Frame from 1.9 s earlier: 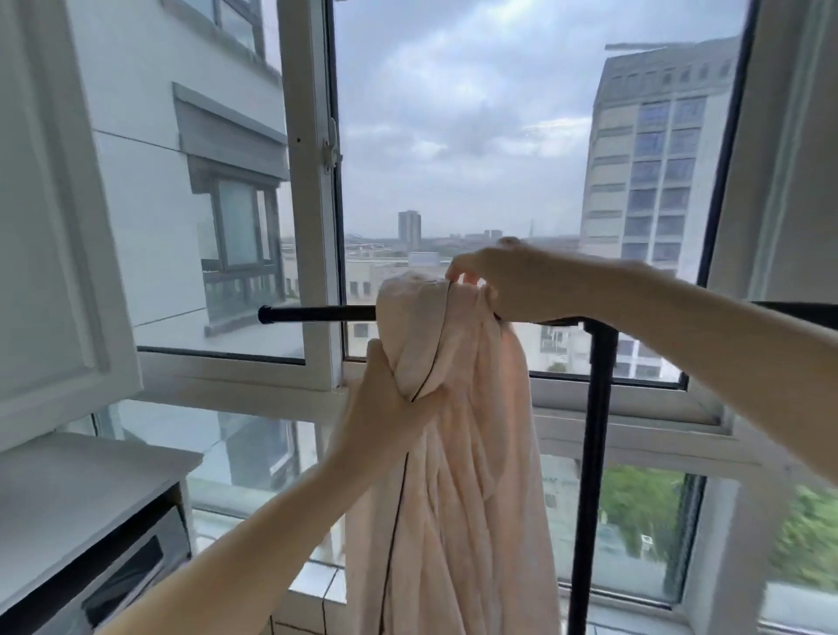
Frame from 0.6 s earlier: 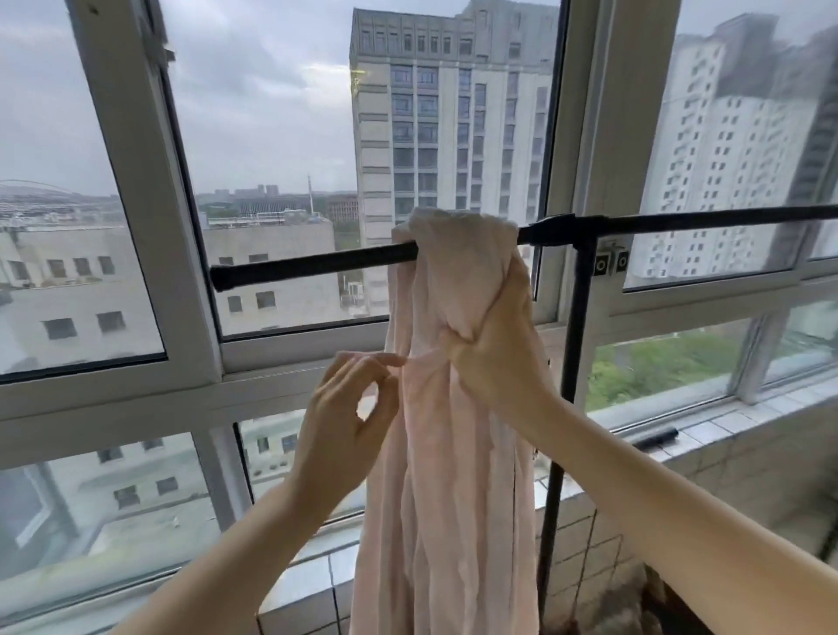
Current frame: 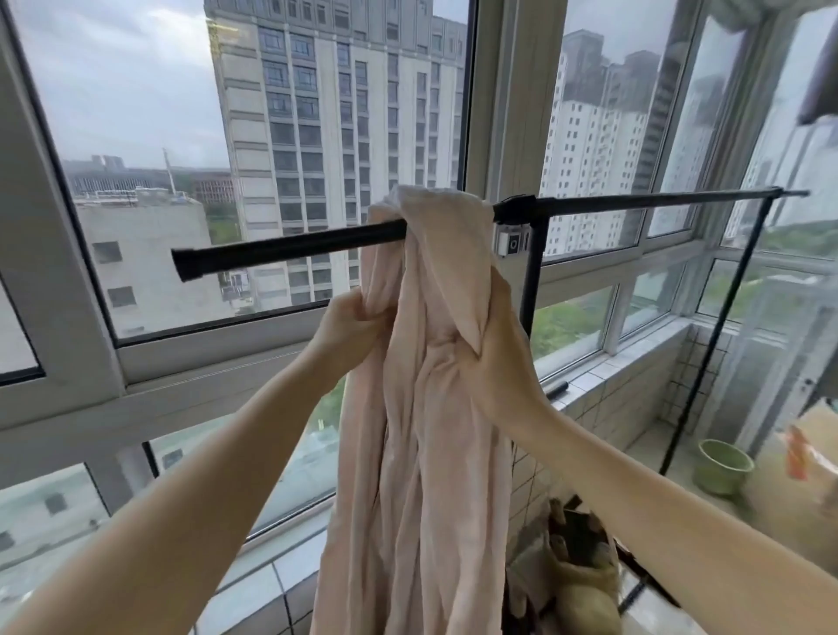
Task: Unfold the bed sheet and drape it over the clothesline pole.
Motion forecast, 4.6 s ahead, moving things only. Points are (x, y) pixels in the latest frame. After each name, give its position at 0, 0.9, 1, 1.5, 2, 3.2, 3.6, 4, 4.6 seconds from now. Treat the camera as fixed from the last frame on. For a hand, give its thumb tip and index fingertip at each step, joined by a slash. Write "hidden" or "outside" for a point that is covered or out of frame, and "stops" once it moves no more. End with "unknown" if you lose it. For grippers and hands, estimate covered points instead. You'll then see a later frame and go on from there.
peach bed sheet with navy trim: (426, 419) (456, 456) (453, 460) (439, 444) (443, 449) (438, 411) (445, 389) (477, 374) (469, 361)
left hand: (397, 310)/(397, 307) (400, 363)/(379, 383) (401, 366)/(377, 389) (387, 375)/(373, 395) (360, 428)/(358, 444) (367, 369)/(376, 374) (357, 295)/(363, 310) (366, 281)/(377, 335) (339, 157)/(364, 180)
right hand: (454, 332)/(486, 257) (446, 296)/(494, 240) (428, 341)/(499, 281) (471, 331)/(512, 276) (476, 252)/(489, 198) (464, 263)/(494, 198) (442, 274)/(486, 221) (444, 255)/(458, 179) (463, 185)/(436, 174)

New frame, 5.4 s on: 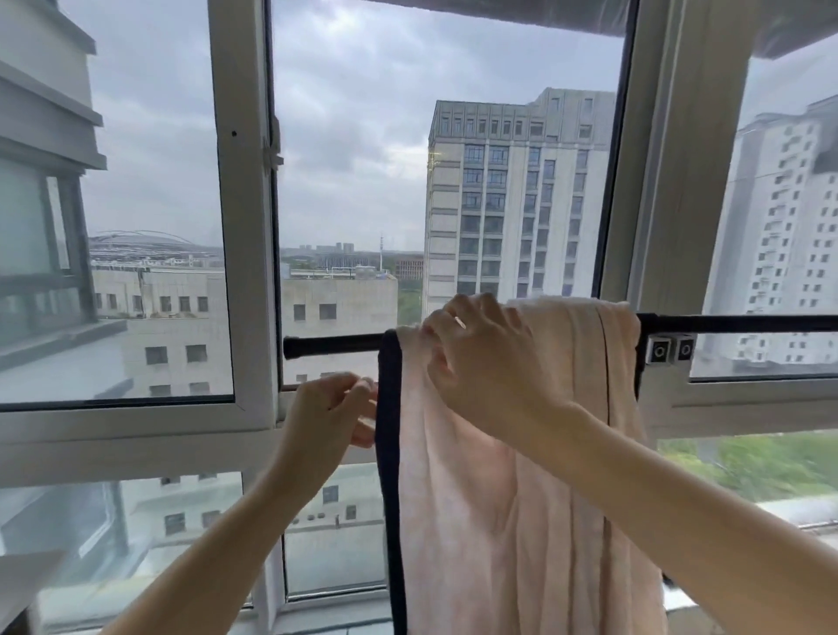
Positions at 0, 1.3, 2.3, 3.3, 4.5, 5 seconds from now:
peach bed sheet with navy trim: (517, 478) (446, 501) (410, 491) (393, 484) (460, 546) (453, 517)
left hand: (366, 385)/(382, 399) (421, 370)/(427, 374) (393, 377)/(387, 365) (343, 358)/(353, 349) (354, 500)/(354, 503) (300, 501)/(298, 489)
right hand: (434, 347)/(433, 334) (421, 347)/(428, 336) (352, 323)/(361, 320) (378, 319)/(363, 321) (379, 499)/(387, 504) (434, 532)/(434, 535)

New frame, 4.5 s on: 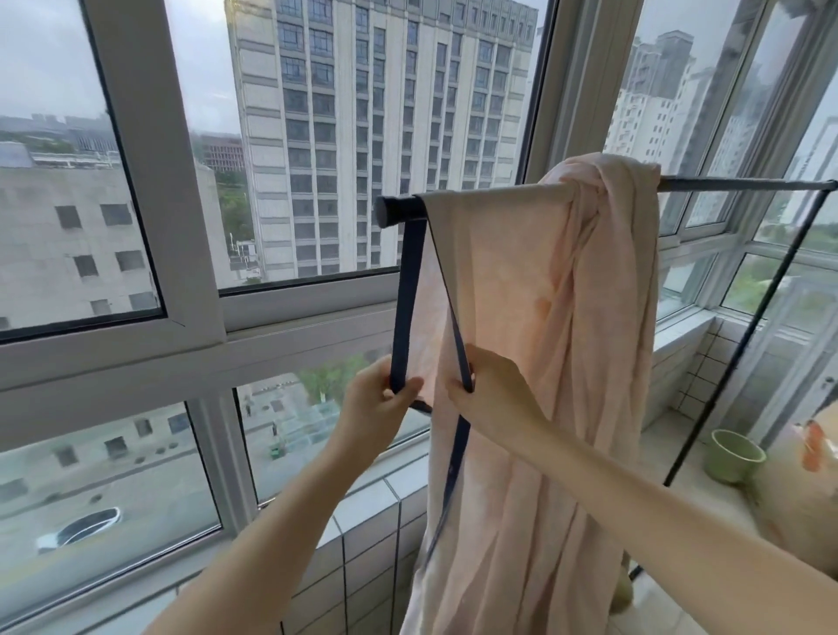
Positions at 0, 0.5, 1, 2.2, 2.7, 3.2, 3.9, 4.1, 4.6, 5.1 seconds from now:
peach bed sheet with navy trim: (543, 386) (508, 370) (499, 380) (489, 389) (479, 407) (487, 414) (524, 417) (515, 417) (496, 422) (500, 422)
left hand: (416, 379)/(416, 382) (330, 401)/(327, 389) (283, 475)/(289, 483) (262, 591)/(266, 593) (187, 600)/(186, 593) outside (385, 503)/(383, 511) (360, 521)/(355, 537) (359, 515)/(352, 528) (358, 522)/(353, 536)
right hand: (445, 372)/(449, 375) (488, 389)/(489, 391) (445, 437)/(453, 435) (415, 539)/(416, 547) (440, 584)/(440, 597) (408, 598)/(417, 622) (412, 509)/(425, 498) (405, 497)/(420, 483) (425, 517)/(437, 522) (391, 533)/(406, 545)

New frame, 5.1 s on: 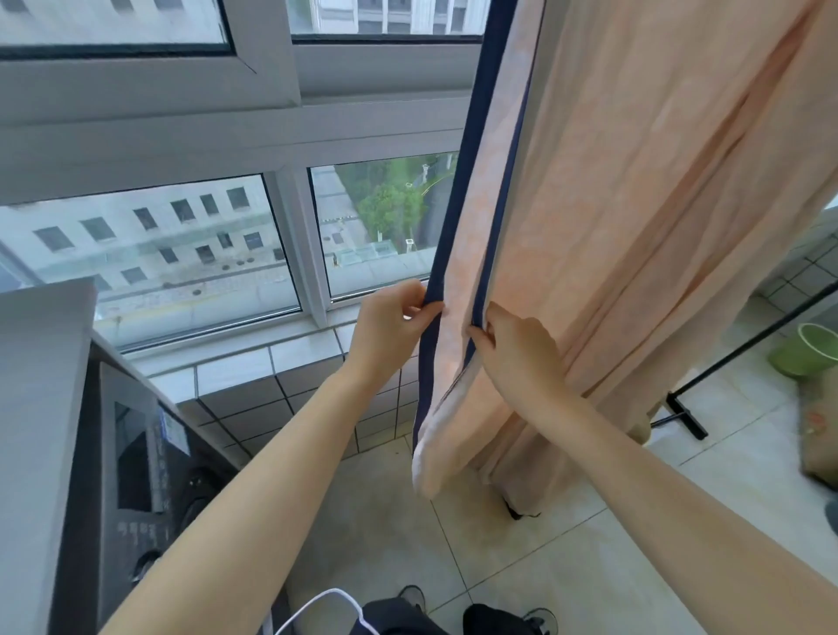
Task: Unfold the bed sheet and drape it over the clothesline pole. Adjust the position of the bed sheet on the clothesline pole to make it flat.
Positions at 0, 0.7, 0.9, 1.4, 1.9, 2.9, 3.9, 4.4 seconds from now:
peach bed sheet with navy trim: (615, 229) (680, 178) (680, 178) (759, 103) (792, 78) (704, 88) (737, 67) (744, 90)
left hand: (437, 306)/(432, 316) (469, 208)/(469, 181) (514, 35)/(509, 7) outside outside outside outside outside
right hand: (468, 321)/(482, 334) (532, 237)/(531, 224) (620, 129)/(616, 107) outside outside outside outside outside

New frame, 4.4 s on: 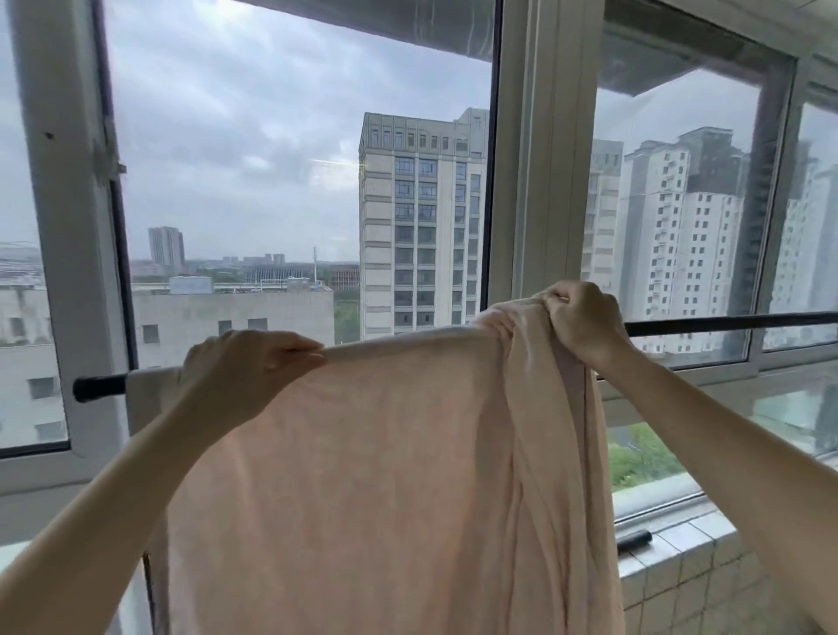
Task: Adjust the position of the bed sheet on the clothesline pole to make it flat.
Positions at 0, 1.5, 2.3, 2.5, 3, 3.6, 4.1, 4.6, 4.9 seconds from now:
peach bed sheet with navy trim: (386, 484) (412, 495) (420, 504) (418, 502) (419, 488) (420, 485) (430, 484) (502, 486) (555, 473)
left hand: (324, 353)/(321, 343) (324, 331)/(320, 340) (376, 333)/(374, 342) (355, 336)/(353, 343) (286, 331)/(285, 330) (423, 325)/(418, 334) (418, 309)/(407, 319) (419, 323)/(414, 331) (420, 325)/(419, 332)
right hand: (553, 290)/(538, 298) (582, 307)/(570, 320) (528, 319)/(520, 323) (548, 307)/(539, 315) (589, 306)/(584, 315) (527, 318)/(530, 327) (578, 310)/(576, 322) (609, 317)/(621, 325) (673, 311)/(682, 321)

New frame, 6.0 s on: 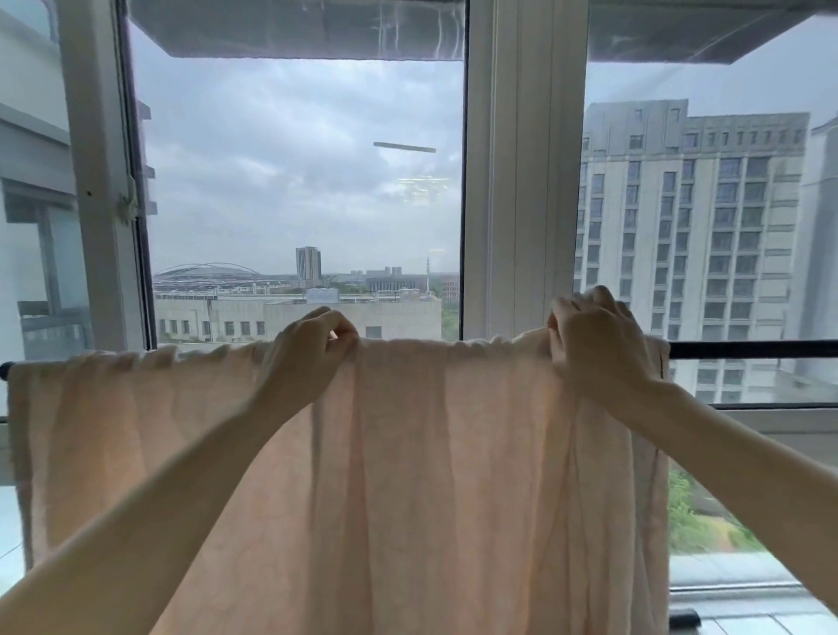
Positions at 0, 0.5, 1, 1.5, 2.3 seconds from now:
peach bed sheet with navy trim: (360, 491) (355, 489) (366, 481) (363, 481) (379, 489)
left hand: (351, 333)/(356, 341) (342, 333)/(342, 340) (326, 327)/(329, 331) (317, 317)/(322, 323) (377, 323)/(378, 336)
right hand: (558, 330)/(556, 327) (481, 330)/(490, 337) (535, 337)/(542, 331) (509, 322)/(519, 332) (459, 345)/(462, 331)

